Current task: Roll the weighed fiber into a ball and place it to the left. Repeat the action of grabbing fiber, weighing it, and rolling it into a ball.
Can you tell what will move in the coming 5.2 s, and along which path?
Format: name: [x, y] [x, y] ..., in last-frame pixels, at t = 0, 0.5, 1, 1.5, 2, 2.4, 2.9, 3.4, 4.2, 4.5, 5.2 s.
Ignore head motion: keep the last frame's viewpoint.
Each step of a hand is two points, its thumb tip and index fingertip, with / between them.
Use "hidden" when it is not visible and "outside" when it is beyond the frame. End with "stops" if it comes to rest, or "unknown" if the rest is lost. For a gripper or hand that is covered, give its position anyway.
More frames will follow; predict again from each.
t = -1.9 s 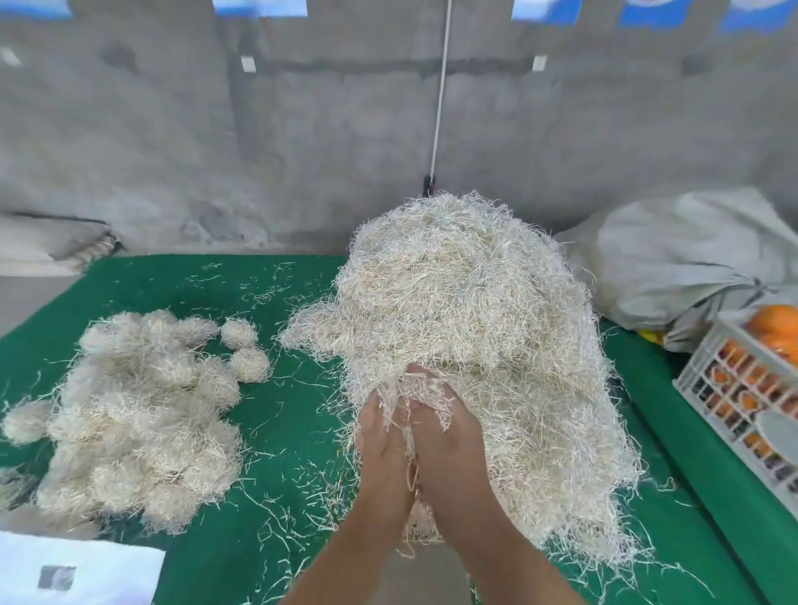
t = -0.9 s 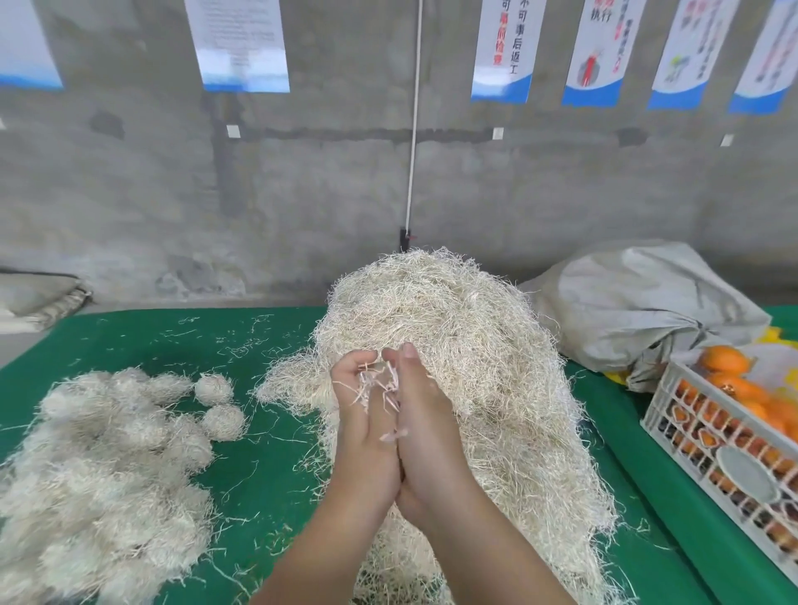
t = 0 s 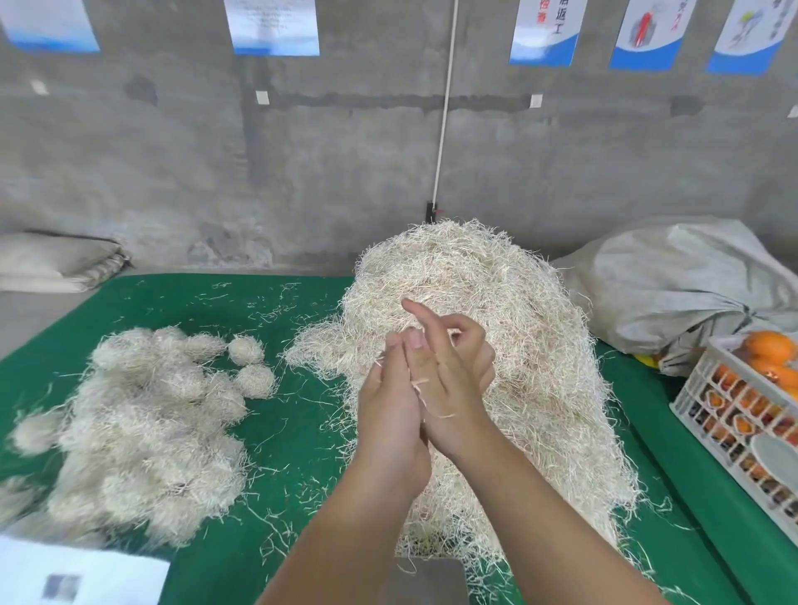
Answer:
pale fiber ball: [424, 380] [416, 388] [426, 397] [396, 407] [382, 445] hidden hidden hidden hidden hidden hidden
pale fiber ball: hidden hidden hidden hidden hidden hidden hidden hidden [430, 444] [400, 431] [401, 425]
left hand: [411, 326]/[435, 341] [418, 347]/[395, 302] [413, 355]/[442, 370] [402, 373]/[410, 363] [388, 421]/[370, 400] [219, 405]/[191, 327] [393, 490]/[390, 447] [461, 509]/[452, 479] [421, 430]/[421, 436] [394, 396]/[360, 401] [383, 411]/[367, 418]
right hand: [416, 329]/[396, 312] [412, 353]/[398, 369] [413, 375]/[400, 364] [402, 383]/[382, 403] [410, 373]/[391, 373] [365, 416]/[356, 406] [472, 479]/[499, 425] [550, 493]/[615, 460] [424, 480]/[472, 404] [432, 479]/[451, 429] [452, 416]/[464, 388]

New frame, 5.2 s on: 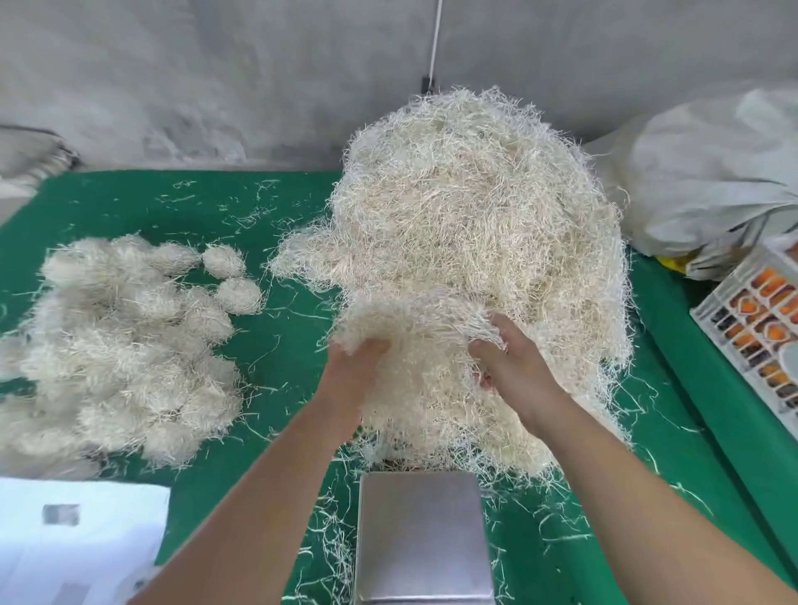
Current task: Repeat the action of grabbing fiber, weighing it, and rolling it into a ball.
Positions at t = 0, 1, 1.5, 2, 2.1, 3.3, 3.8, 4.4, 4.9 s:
pale fiber ball: [411, 349] [439, 382] [417, 395] [406, 406] [404, 404] [396, 388] [401, 388] [376, 411] [378, 395]
left hand: [391, 336]/[372, 340] [434, 421]/[409, 385] [422, 360]/[382, 358] [411, 421]/[390, 406] [395, 418]/[388, 418] [375, 344]/[390, 344] [382, 339]/[401, 339] [368, 404]/[369, 410] [356, 376]/[386, 367]
right hand: [474, 339]/[486, 306] [550, 361]/[540, 327] [457, 408]/[465, 319] [514, 356]/[512, 339] [511, 358]/[515, 343] [446, 398]/[440, 376] [444, 421]/[434, 415] [495, 343]/[495, 349] [525, 346]/[533, 297]

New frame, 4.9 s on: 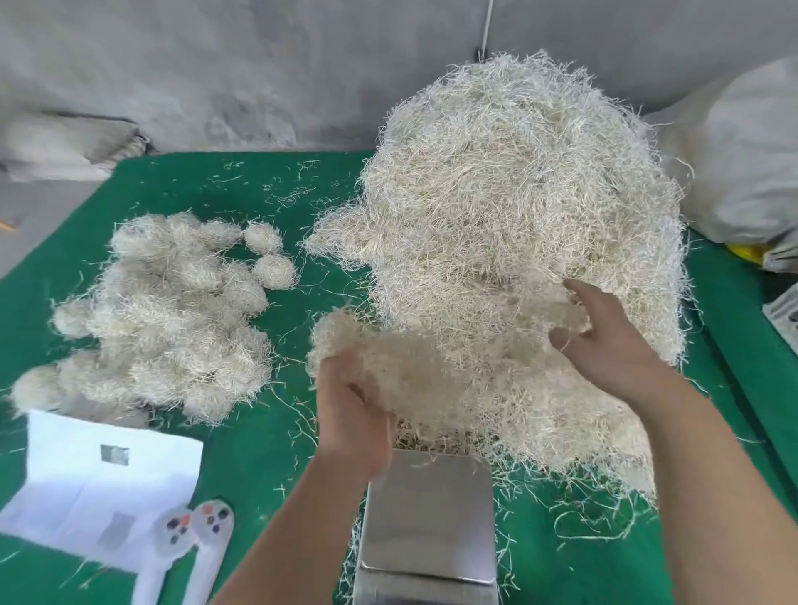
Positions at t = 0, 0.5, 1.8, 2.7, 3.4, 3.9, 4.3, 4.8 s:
pale fiber ball: [380, 368] [424, 422] [430, 509] stops
small tuft of pale fiber: hidden hidden hidden hidden [488, 353] [484, 323] [452, 323] [380, 322]
left hand: [361, 348]/[393, 341] [426, 402]/[443, 408] [416, 493]/[418, 451] [398, 499]/[391, 457] [499, 361]/[475, 335] [469, 317]/[482, 328] [397, 304]/[407, 314] [378, 271]/[384, 284]
right hand: [546, 330]/[559, 279] [424, 455]/[432, 390] [449, 497]/[447, 442] [438, 518]/[442, 456] [503, 374]/[500, 374] [488, 370]/[501, 306] [519, 349]/[519, 301] [546, 379]/[544, 293]

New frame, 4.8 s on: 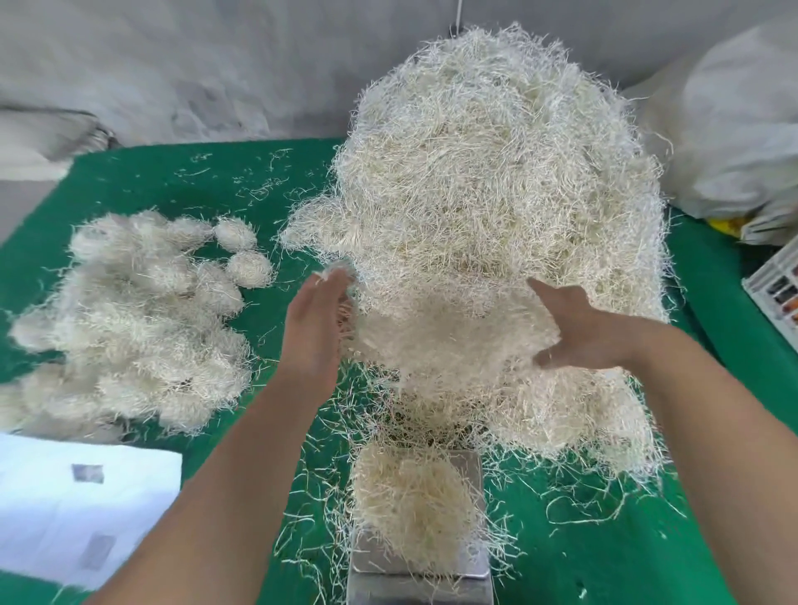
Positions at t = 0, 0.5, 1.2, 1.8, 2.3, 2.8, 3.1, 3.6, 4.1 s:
small tuft of pale fiber: [355, 322] [392, 304] [336, 334] [391, 367] [347, 375] [363, 394] [423, 391] [391, 479] hidden
left hand: [349, 268]/[358, 281] [399, 235]/[372, 277] [326, 293]/[333, 297] [394, 290]/[382, 295] [354, 324]/[347, 367] [363, 346]/[371, 386] [404, 371]/[411, 358] [356, 463]/[354, 471] [370, 489]/[353, 490]
right hand: [532, 368]/[527, 279] [459, 343]/[446, 331] [499, 307]/[530, 259] [430, 350]/[423, 364] [482, 321]/[484, 337] [487, 311]/[504, 270] [459, 372]/[470, 321] [427, 513]/[421, 472] [473, 452]/[459, 442]

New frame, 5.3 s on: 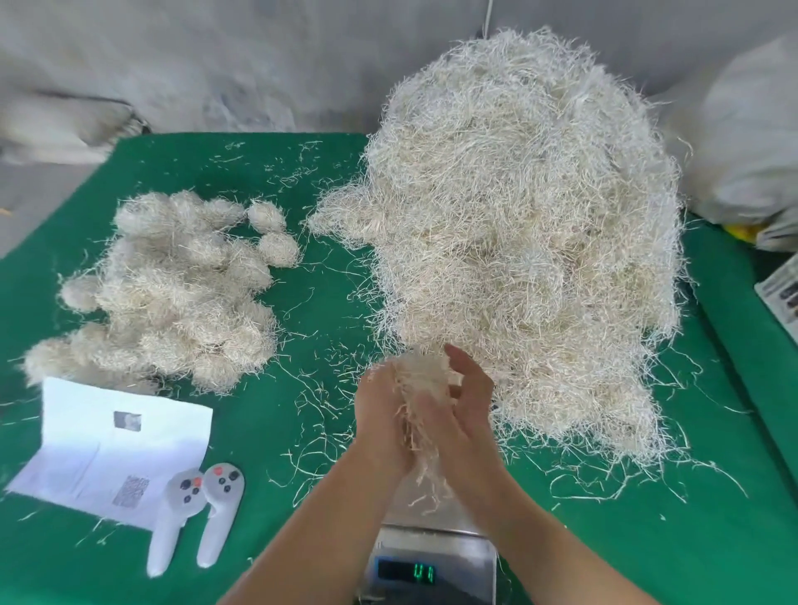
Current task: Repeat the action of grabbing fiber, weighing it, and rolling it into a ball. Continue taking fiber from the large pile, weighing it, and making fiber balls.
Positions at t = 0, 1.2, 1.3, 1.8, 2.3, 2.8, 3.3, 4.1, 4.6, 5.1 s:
pale fiber ball: [421, 402] [451, 199] [444, 227] [500, 206] [445, 225] [485, 259] [433, 255] hidden hidden hidden
pale fiber clump: hidden hidden hidden hidden hidden hidden hidden hidden [493, 316] [469, 270]
left hand: [414, 365]/[427, 367] [409, 136]/[456, 186] [408, 137]/[442, 156] [491, 134]/[515, 104] [403, 164]/[450, 191] [486, 202]/[506, 208] [417, 207]/[419, 261] [245, 245]/[222, 179] [470, 352]/[467, 321] [487, 273]/[477, 262]
right hand: [416, 391]/[441, 348] [424, 203]/[467, 116] [461, 169]/[456, 138] [544, 66]/[466, 144] [505, 142]/[455, 133] [496, 174]/[471, 255] [448, 240]/[433, 209] [407, 285]/[421, 250] [517, 339]/[525, 329] [475, 337]/[528, 264]

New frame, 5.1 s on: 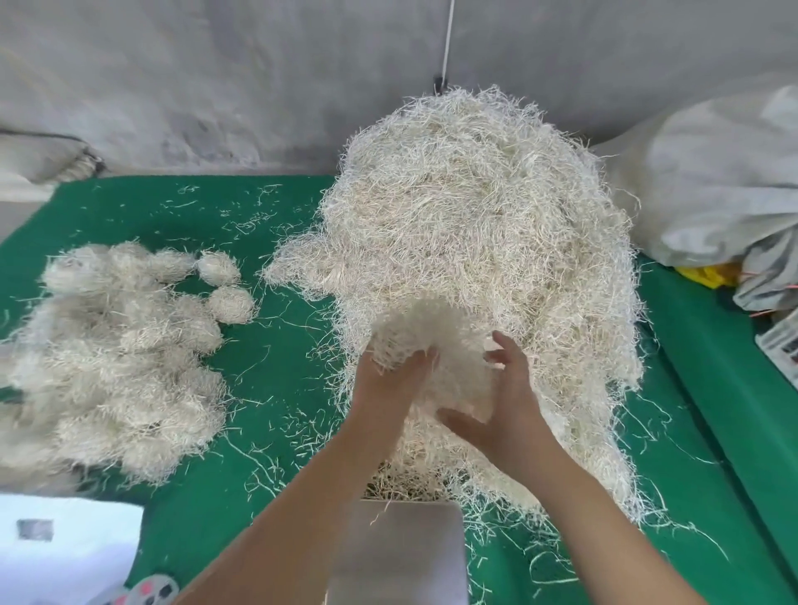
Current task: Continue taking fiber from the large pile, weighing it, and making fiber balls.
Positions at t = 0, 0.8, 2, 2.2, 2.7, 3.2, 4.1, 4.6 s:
pale fiber clump: [426, 349] [385, 348] [400, 373] [402, 375] [357, 347] [419, 419] [397, 578] [397, 578]
left hand: [445, 356]/[435, 339] [297, 302]/[300, 312] [392, 394]/[390, 390] [393, 400]/[367, 403] [378, 368]/[374, 350] [401, 433]/[412, 418] [328, 536]/[293, 499] [380, 563]/[387, 514]
right hand: [437, 420]/[489, 336] [556, 341]/[543, 344] [478, 340]/[473, 339] [490, 337]/[483, 341] [489, 374]/[512, 320] [423, 444]/[423, 408] [451, 526]/[460, 540] [401, 583]/[406, 503]

